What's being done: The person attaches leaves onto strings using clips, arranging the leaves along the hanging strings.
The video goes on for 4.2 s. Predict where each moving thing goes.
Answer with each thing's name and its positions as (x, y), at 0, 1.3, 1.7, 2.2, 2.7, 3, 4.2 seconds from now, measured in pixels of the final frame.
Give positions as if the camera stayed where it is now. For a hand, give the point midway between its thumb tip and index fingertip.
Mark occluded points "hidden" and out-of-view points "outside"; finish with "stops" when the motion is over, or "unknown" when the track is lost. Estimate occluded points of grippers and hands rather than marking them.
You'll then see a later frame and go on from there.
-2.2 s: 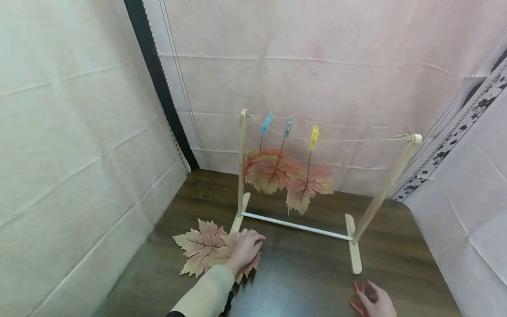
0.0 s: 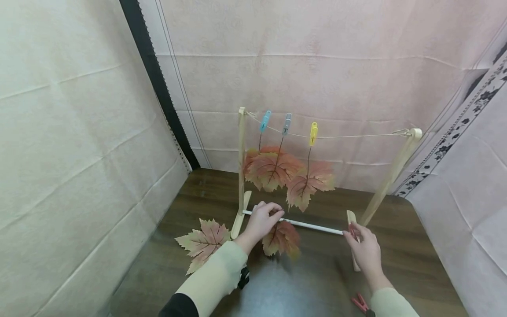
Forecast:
red-orange maple leaf: (280, 239) (304, 226) (312, 221) (323, 204) (331, 194) (332, 191) (342, 180)
red clothespin: (353, 231) (353, 184) (354, 169) (359, 157) (361, 139) (360, 130) (353, 123)
left hand: (282, 212) (306, 197) (313, 189) (324, 176) (333, 161) (334, 155) (338, 148)
right hand: (347, 227) (349, 181) (352, 167) (357, 149) (364, 131) (364, 121) (359, 109)

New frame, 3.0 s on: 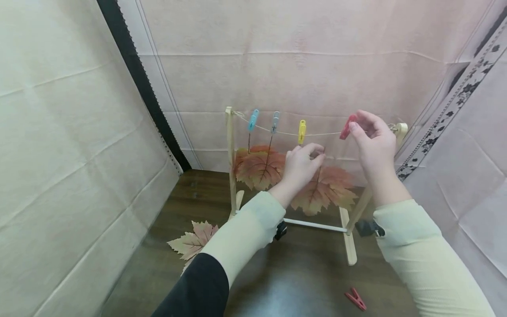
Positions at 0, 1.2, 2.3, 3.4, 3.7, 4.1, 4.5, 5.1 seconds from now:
red-orange maple leaf: (322, 188) (332, 178) (331, 176) (322, 177) stops
red clothespin: (348, 127) (341, 120) (335, 127) stops
left hand: (323, 153) (327, 146) (327, 148) (313, 162) (307, 172) (298, 187) (292, 196) (273, 212)
right hand: (351, 118) (346, 106) (339, 114) (343, 148) (334, 168) (325, 188) (324, 200) (329, 216)

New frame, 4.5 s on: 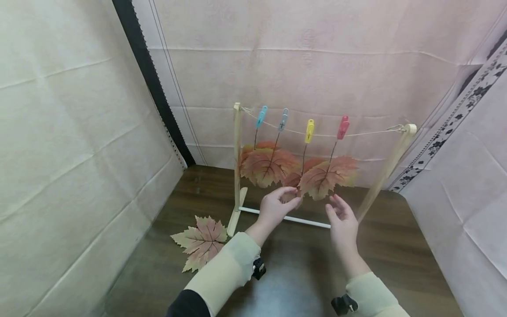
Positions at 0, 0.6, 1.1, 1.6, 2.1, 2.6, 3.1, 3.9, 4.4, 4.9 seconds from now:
maple leaf with pale edges: (202, 241) (202, 241) (202, 241) (202, 241) (202, 241) (200, 238) (200, 243) (220, 239) (227, 240) (240, 238)
red clothespin: (357, 297) (357, 297) (357, 297) (357, 297) (357, 297) (357, 297) (357, 297) (355, 294) (354, 290) (355, 272)
left hand: (297, 194) (277, 209) (257, 212) (245, 225) (236, 237) (234, 241) (235, 239) (244, 223) (246, 217) (251, 208)
right hand: (329, 199) (333, 216) (345, 228) (354, 246) (358, 262) (359, 274) (359, 282) (355, 290) (347, 288) (349, 269)

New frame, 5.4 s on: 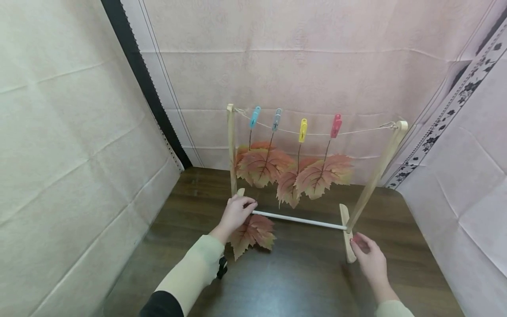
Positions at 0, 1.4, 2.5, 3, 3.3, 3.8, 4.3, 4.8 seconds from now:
maple leaf with pale edges: (251, 232) (282, 227) (314, 216) (328, 204) (331, 198) (347, 192) (355, 189) (359, 185)
red clothespin: (357, 241) (353, 193) (356, 163) (362, 151) (366, 142) (373, 124) (371, 117) (369, 120)
left hand: (255, 204) (286, 200) (320, 182) (330, 164) (336, 161) (350, 155) (353, 148) (357, 142)
right hand: (353, 237) (353, 188) (358, 156) (363, 143) (368, 133) (375, 114) (374, 107) (369, 108)

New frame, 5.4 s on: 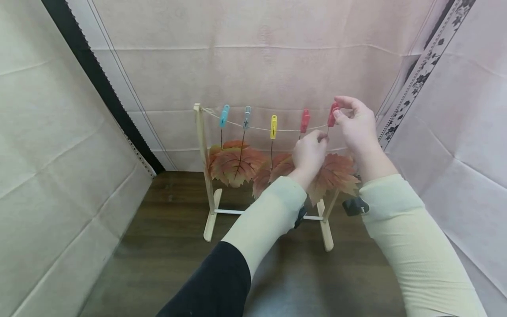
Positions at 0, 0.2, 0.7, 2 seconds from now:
red clothespin: (334, 114) (332, 115) (331, 119) (327, 122)
left hand: (325, 135) (324, 135) (325, 134) (319, 145)
right hand: (332, 104) (331, 105) (332, 108) (333, 114)

